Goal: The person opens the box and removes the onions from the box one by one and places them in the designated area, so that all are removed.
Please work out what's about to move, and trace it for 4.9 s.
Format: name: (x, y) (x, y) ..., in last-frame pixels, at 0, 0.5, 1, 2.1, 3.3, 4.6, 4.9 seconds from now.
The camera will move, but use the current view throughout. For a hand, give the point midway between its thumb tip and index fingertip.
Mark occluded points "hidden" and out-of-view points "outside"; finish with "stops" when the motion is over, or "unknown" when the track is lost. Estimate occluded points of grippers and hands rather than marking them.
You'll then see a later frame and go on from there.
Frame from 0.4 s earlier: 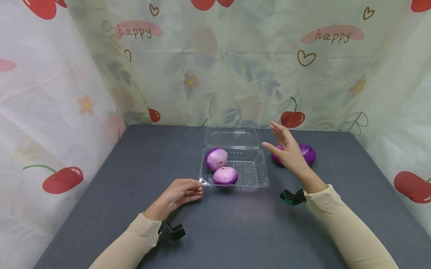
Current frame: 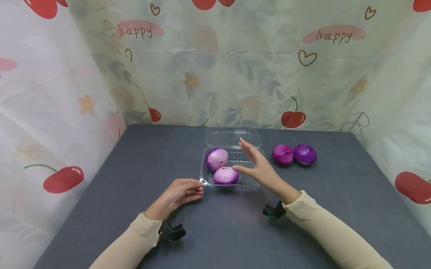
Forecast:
purple onion with a pale underside: (226, 176) (226, 176) (225, 175) (246, 153) (294, 147) (288, 171) (287, 173)
right hand: (236, 152) (225, 170) (223, 173) (244, 151) (291, 144) (284, 169) (283, 171)

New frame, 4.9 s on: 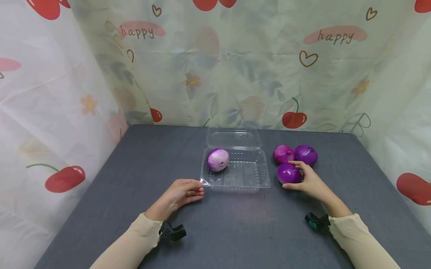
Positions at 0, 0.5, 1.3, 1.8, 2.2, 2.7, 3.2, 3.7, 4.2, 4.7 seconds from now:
purple onion with a pale underside: (218, 160) (218, 160) (218, 160) (218, 160) (218, 160) (218, 160) (218, 160) (218, 160) (218, 160) (216, 170)
right hand: (284, 171) (282, 172) (281, 171) (281, 171) (281, 170) (284, 156) (263, 139) (228, 146) (216, 154) (212, 168)

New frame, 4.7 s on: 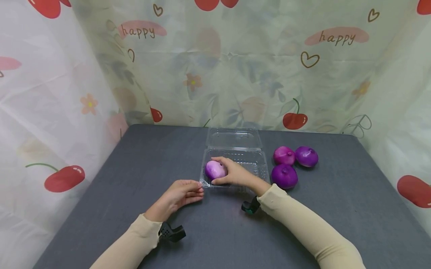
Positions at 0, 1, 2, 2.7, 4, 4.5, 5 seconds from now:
purple onion with a pale underside: (216, 170) (235, 156) (277, 148) (299, 151) (314, 166) (313, 174) (310, 178)
right hand: (212, 168) (233, 156) (276, 147) (294, 147) (308, 162) (306, 170) (303, 173)

